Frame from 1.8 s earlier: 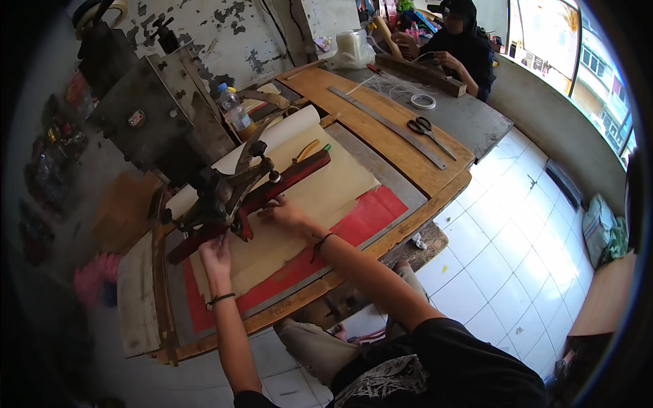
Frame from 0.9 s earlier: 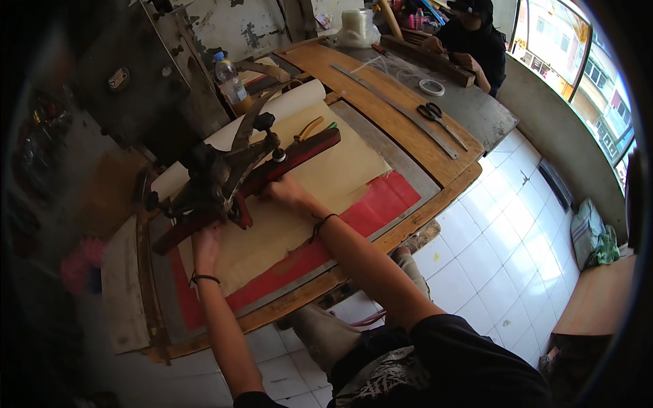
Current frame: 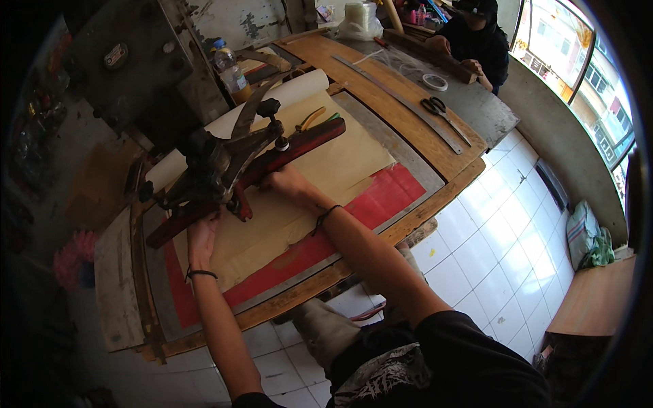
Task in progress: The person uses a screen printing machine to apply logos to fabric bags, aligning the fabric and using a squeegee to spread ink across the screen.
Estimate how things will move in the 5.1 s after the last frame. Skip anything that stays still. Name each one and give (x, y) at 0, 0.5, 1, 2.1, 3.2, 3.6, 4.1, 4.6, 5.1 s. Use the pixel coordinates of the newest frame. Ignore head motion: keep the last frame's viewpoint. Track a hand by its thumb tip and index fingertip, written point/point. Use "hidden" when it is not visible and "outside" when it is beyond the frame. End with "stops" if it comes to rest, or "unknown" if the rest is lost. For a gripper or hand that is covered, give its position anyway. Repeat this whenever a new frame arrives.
left hand: (211, 212)/(212, 202) (211, 212)/(207, 200) (219, 208)/(218, 201) (215, 204)/(224, 203) (223, 197)/(225, 200) (223, 202)/(227, 202) (212, 205)/(227, 203) (170, 175)/(175, 167) unknown
right hand: (264, 183)/(255, 174) (261, 183)/(251, 176) (269, 179)/(263, 176) (269, 175)/(263, 176) (274, 198)/(278, 192) (126, 178)/(134, 169) (182, 269)/(179, 260) (234, 267)/(228, 233) (221, 246)/(229, 210)

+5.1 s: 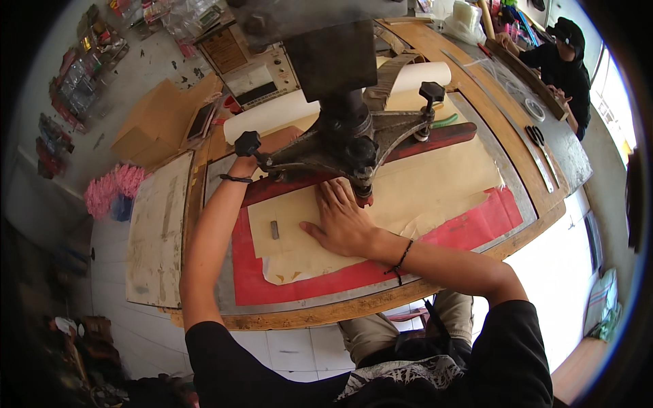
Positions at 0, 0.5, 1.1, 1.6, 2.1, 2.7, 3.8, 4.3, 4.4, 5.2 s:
right hand: (307, 223)/(323, 185) (302, 227)/(313, 191) (302, 222)/(316, 187) (303, 211)/(320, 175) (309, 202)/(311, 182) (306, 186)/(303, 170) (309, 185)/(306, 172) (314, 180)/(311, 170) (307, 182)/(306, 168) (310, 182)/(308, 175)

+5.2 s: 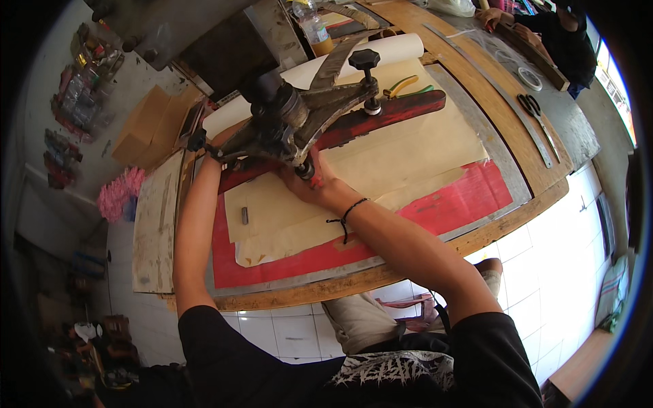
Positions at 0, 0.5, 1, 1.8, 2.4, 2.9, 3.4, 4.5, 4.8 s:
blue metal bar with two pegs: hidden hidden (329, 147) (334, 143) (327, 181) (334, 203) (335, 204) (307, 190) (309, 197)
right hand: (277, 168)/(275, 162) (275, 171)/(276, 162) (302, 158)/(279, 160) (296, 169)/(304, 162) (318, 209)/(328, 205) (322, 238)/(309, 218) (324, 239)/(308, 217) (303, 230)/(313, 222) (305, 240)/(316, 233)

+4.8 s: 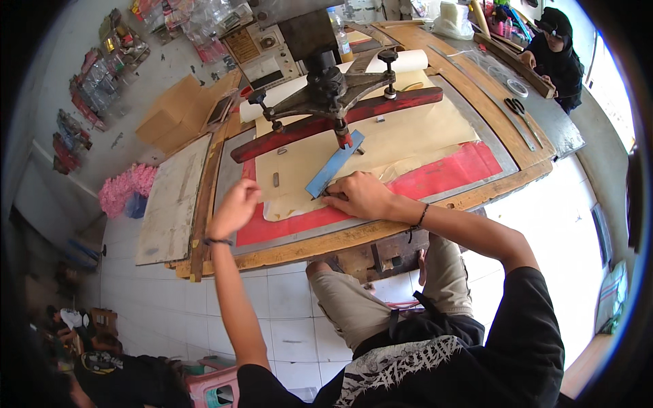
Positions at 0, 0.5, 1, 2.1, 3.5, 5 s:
blue metal bar with two pegs: (335, 163) (342, 159) (350, 155) (357, 157) (351, 155) (351, 155)
left hand: (265, 189)/(263, 190) (325, 175)/(319, 173) (331, 172)/(327, 174) (338, 176)/(336, 170) (548, 221)/(555, 207) (478, 188)/(472, 182)
right hand: (328, 200)/(337, 198) (373, 153)/(370, 149) (375, 98)/(368, 103) (420, 56)/(397, 66) (437, 65)/(425, 80) (415, 107)/(421, 97)

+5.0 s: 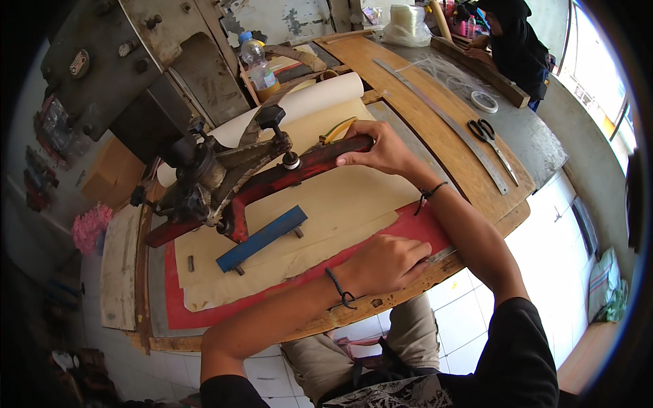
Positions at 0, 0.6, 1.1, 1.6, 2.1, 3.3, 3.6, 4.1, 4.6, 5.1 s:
left hand: (425, 265)/(417, 258) (425, 264)/(418, 256) (426, 267)/(419, 257) (136, 219)/(130, 209) (169, 235)/(160, 222) (144, 194)/(136, 179) (148, 190)/(140, 177) (139, 178)/(141, 174) (149, 176)/(148, 173) (146, 172)/(139, 190)
right hand: (339, 163)/(351, 143) (339, 164)/(350, 147) (341, 159)/(352, 144) (341, 156)/(349, 141) (347, 151)/(351, 138) stops

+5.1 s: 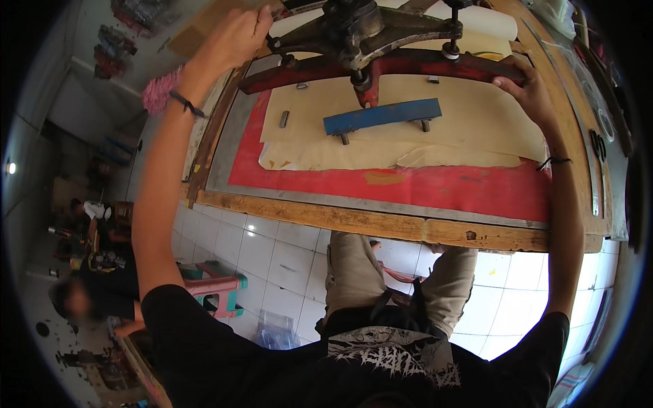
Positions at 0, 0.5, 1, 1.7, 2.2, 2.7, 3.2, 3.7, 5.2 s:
blue metal bar with two pegs: (382, 115) (382, 115) (382, 115) (382, 115) (382, 115) (385, 111) (380, 131) (380, 134) (381, 140)
long red press bar: (382, 63) (381, 60) (380, 60) (382, 60) (383, 59) (378, 61) (382, 58) (382, 74) (384, 96)
left hand: (269, 9)/(250, 29) (277, 12)/(250, 27) (268, 14)/(267, 16) (271, 9)/(255, 27) (289, 91)/(280, 92) (339, 124)/(334, 101) (334, 143)/(336, 120) (328, 147)/(333, 118) (334, 155)/(341, 126)
right hand: (494, 78)/(497, 63) (493, 77)/(499, 65) (493, 77)/(497, 66) (492, 79)/(498, 65) (494, 74)/(500, 60) (493, 75)/(502, 64) (500, 67)/(501, 60) (493, 80)/(495, 72) (490, 100)/(496, 90)

